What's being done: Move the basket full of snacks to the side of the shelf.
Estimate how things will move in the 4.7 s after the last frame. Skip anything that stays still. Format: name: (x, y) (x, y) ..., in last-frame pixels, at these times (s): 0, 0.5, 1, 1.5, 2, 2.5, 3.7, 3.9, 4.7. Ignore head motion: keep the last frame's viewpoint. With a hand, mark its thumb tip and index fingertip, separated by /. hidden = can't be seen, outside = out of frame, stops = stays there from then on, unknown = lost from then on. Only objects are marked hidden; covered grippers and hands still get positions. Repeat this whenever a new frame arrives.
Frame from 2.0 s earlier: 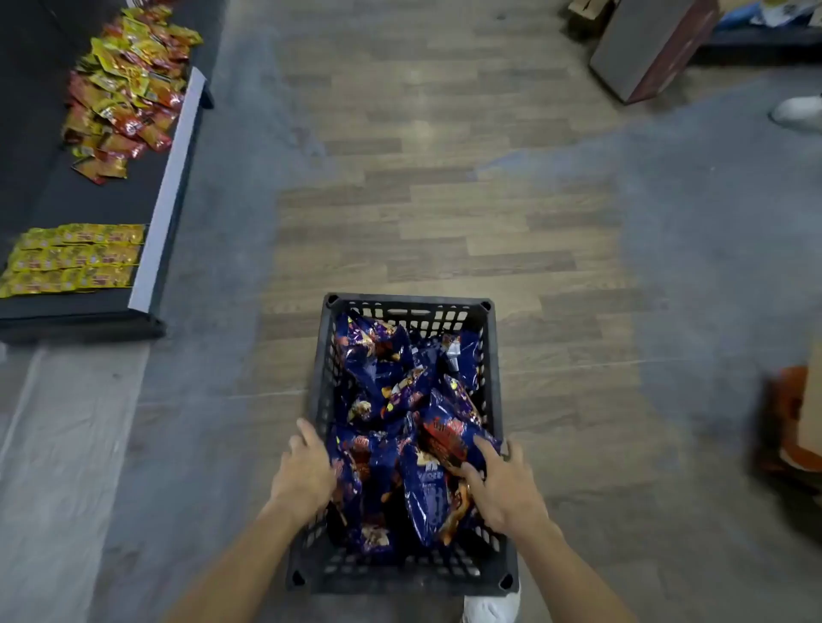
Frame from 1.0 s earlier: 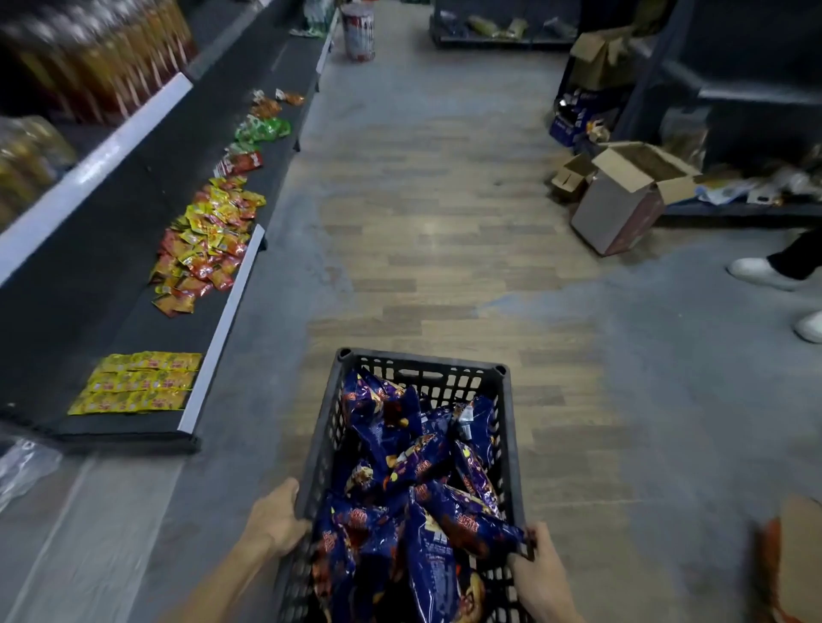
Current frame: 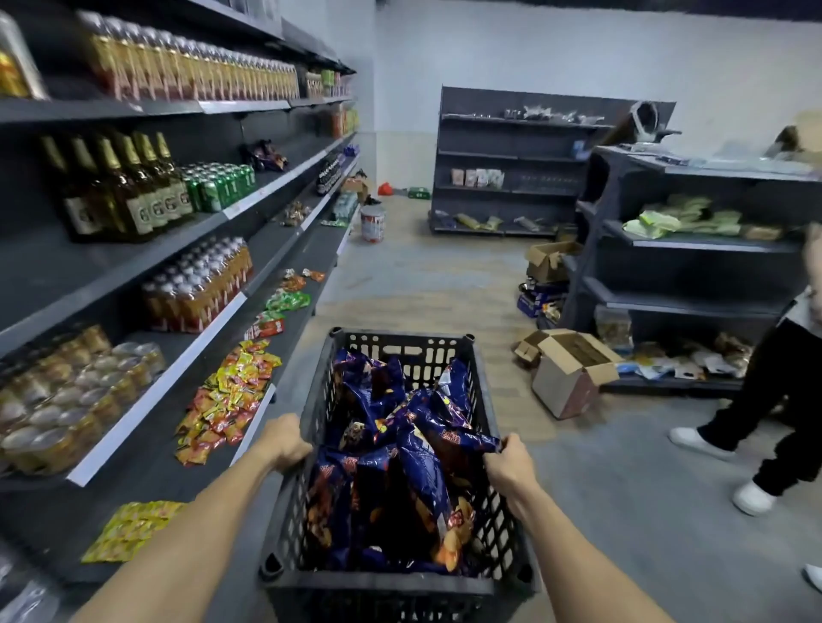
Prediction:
black plastic basket: (398, 469) (397, 395) (360, 289) (356, 230) (375, 206) (372, 189) (384, 162) (382, 158) (378, 152)
left hand: (308, 446)/(301, 442) (304, 355)/(287, 351) (285, 253)/(269, 250) (298, 199)/(284, 189) (326, 185)/(316, 178) (334, 168)/(326, 162) (358, 148)/(354, 147) (358, 141)/(354, 142) (356, 138)/(352, 137)
right hand: (491, 459)/(494, 452) (490, 359)/(490, 361) (440, 260)/(440, 266) (419, 203)/(420, 204) (422, 186)/(424, 188) (408, 168)/(410, 172) (408, 147)/(410, 149) (405, 142)/(407, 144) (395, 137)/(398, 139)

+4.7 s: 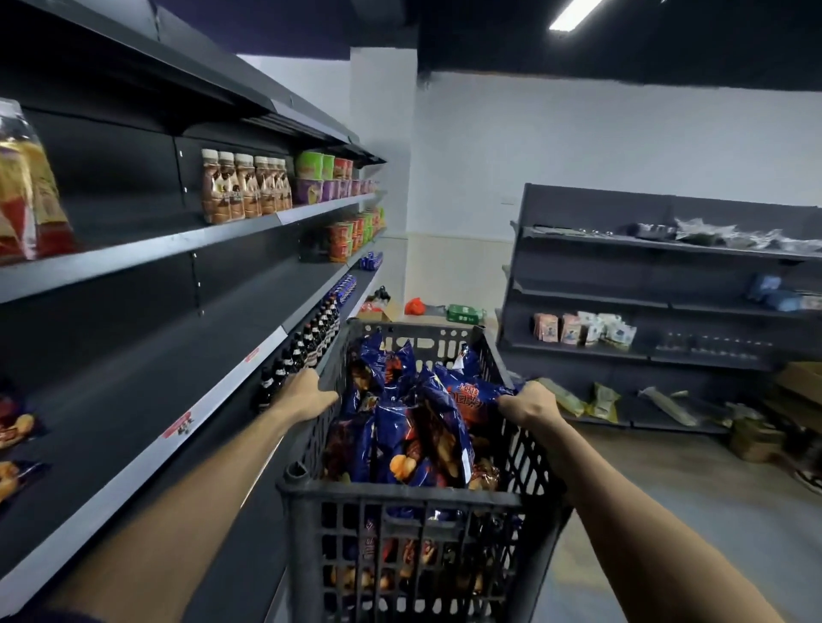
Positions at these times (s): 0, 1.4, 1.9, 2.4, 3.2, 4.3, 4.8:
black plastic basket: (421, 469) (403, 304) (401, 291) (401, 281) (403, 301) (395, 336) (395, 347)
left hand: (333, 394)/(314, 394) (365, 282)/(357, 281) (368, 274)/(361, 272) (373, 264)/(368, 262) (376, 291)/(371, 289) (369, 330)/(367, 329) (369, 342)/(368, 340)
right hand: (500, 402)/(511, 413) (440, 285)/(441, 287) (433, 276)/(434, 275) (430, 269)/(432, 268) (427, 294)/(431, 293) (419, 332)/(422, 330) (418, 345)/(420, 342)

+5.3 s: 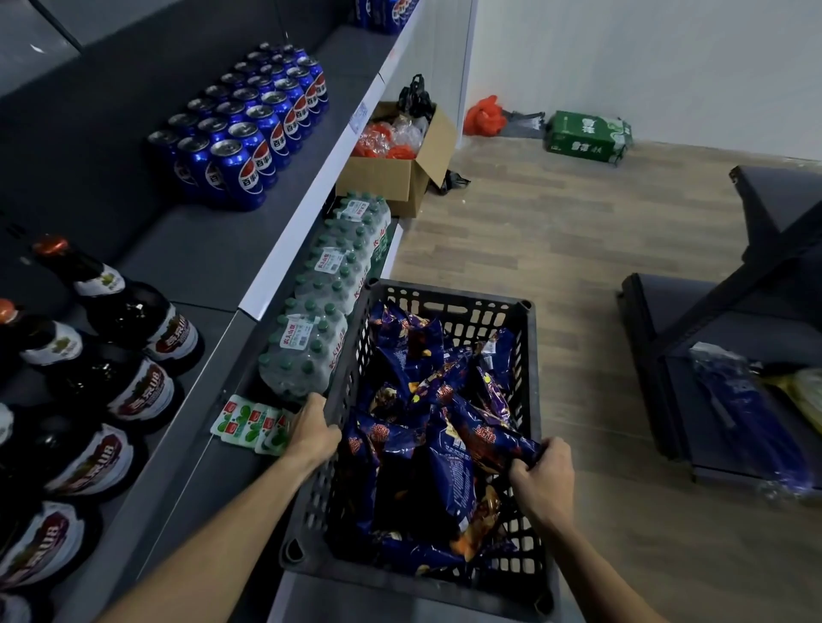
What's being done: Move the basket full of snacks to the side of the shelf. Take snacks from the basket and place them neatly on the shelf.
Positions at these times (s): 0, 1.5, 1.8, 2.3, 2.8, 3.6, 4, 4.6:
left hand: (329, 429)/(327, 416) (345, 440)/(331, 407) (349, 436)/(333, 392) (356, 444)/(348, 395) (294, 396)/(293, 322) (335, 276)/(344, 163) (425, 289)/(425, 222) (444, 332)/(446, 272)
right hand: (516, 464)/(530, 456) (496, 452)/(522, 426) (459, 438)/(475, 415) (419, 463)/(440, 440) (406, 427)/(441, 404) (426, 325)/(483, 301) (496, 318)/(524, 287) (490, 342)/(509, 312)

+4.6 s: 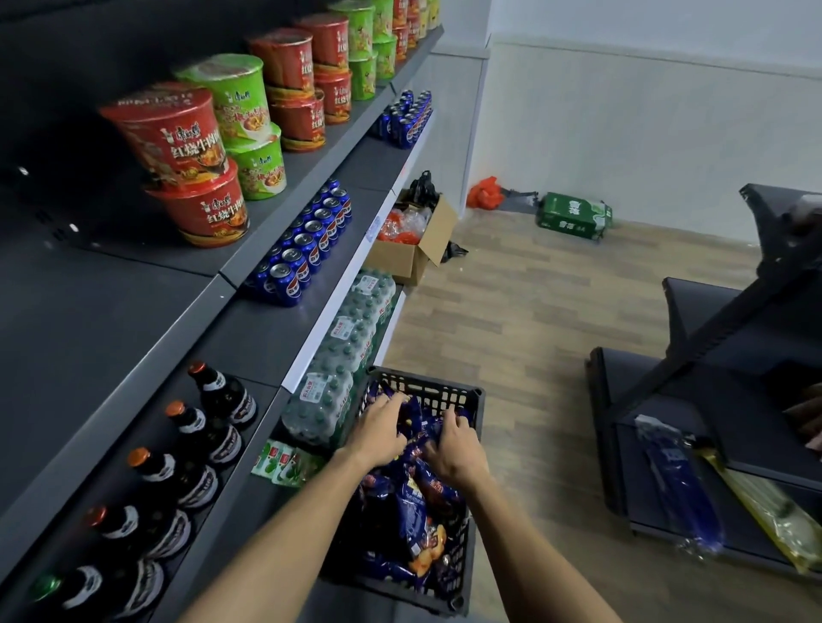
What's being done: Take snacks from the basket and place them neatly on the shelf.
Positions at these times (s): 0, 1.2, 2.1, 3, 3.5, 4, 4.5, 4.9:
blue snack bag: hidden (414, 505) (403, 502) (350, 370) (266, 271) outside hidden hidden
blue snack bag: hidden (427, 468) (426, 473) (416, 344) (391, 245) (128, 304) outside outside
left hand: (400, 434)/(405, 398) (414, 510)/(396, 471) (391, 510)/(385, 462) (335, 392)/(329, 372) (250, 308)/(234, 263) outside unknown
right hand: (426, 439)/(441, 419) (426, 485)/(431, 456) (444, 478)/(441, 475) (434, 349)/(440, 346) (390, 257)/(428, 250) (131, 331)/(200, 282) outside outside

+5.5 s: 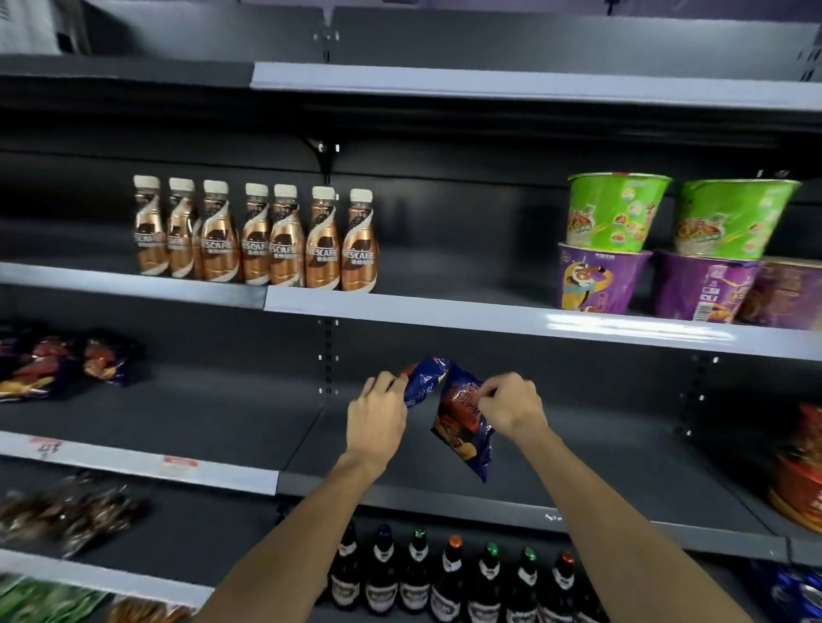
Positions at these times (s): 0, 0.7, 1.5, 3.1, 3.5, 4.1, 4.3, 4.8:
blue snack bag: (424, 380) (298, 370) (143, 371) hidden outside outside outside outside
blue snack bag: (465, 420) (380, 410) (238, 388) (80, 360) (45, 366) (46, 367) (63, 364) (93, 368)
left hand: (396, 410)/(401, 386) (269, 386)/(278, 398) (108, 381)/(89, 370) unknown
right hand: (489, 400)/(472, 403) (402, 383)/(386, 383) (251, 373)/(254, 354) (87, 342)/(84, 334) (46, 342)/(42, 334) (45, 343)/(42, 335) (60, 341)/(66, 335) (77, 341)/(101, 338)

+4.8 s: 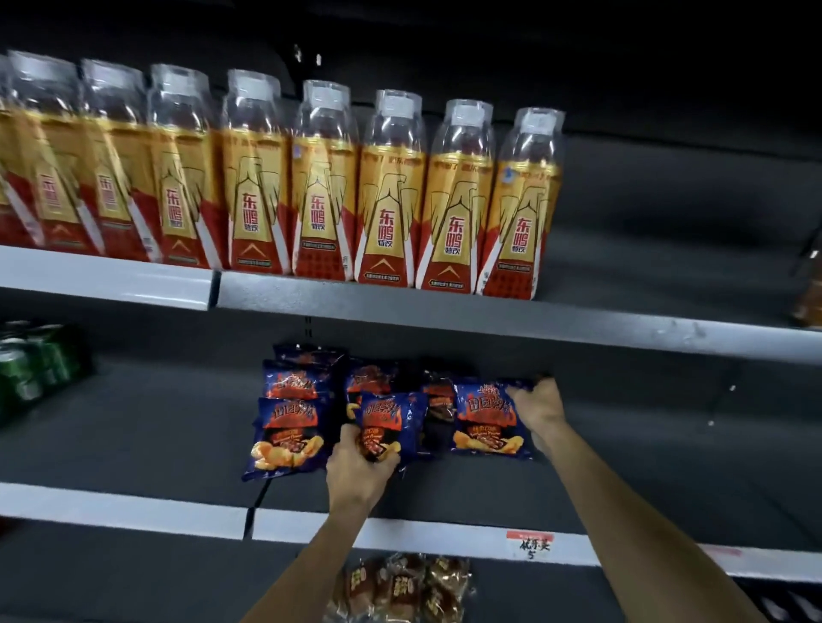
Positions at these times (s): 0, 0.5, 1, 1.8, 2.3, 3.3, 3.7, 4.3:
blue snack bag: (389, 428) (395, 432) (386, 433) (385, 437) (392, 456) (381, 434) (378, 439) (369, 427)
blue snack bag: (491, 417) (471, 416) (450, 419) stops
left hand: (395, 451)/(367, 440) (408, 456)/(364, 443) (402, 458)/(359, 444) (411, 469)/(360, 447) (385, 454)/(352, 435) (369, 438)/(353, 419) (351, 441)/(339, 407) (342, 454)/(338, 407)
right hand: (506, 390)/(520, 382) (486, 385)/(495, 385) (467, 391)/(480, 390) (438, 410)/(442, 416) (386, 470)/(409, 445) (388, 433)/(406, 427) (394, 430)/(407, 430) (376, 452)/(393, 411)

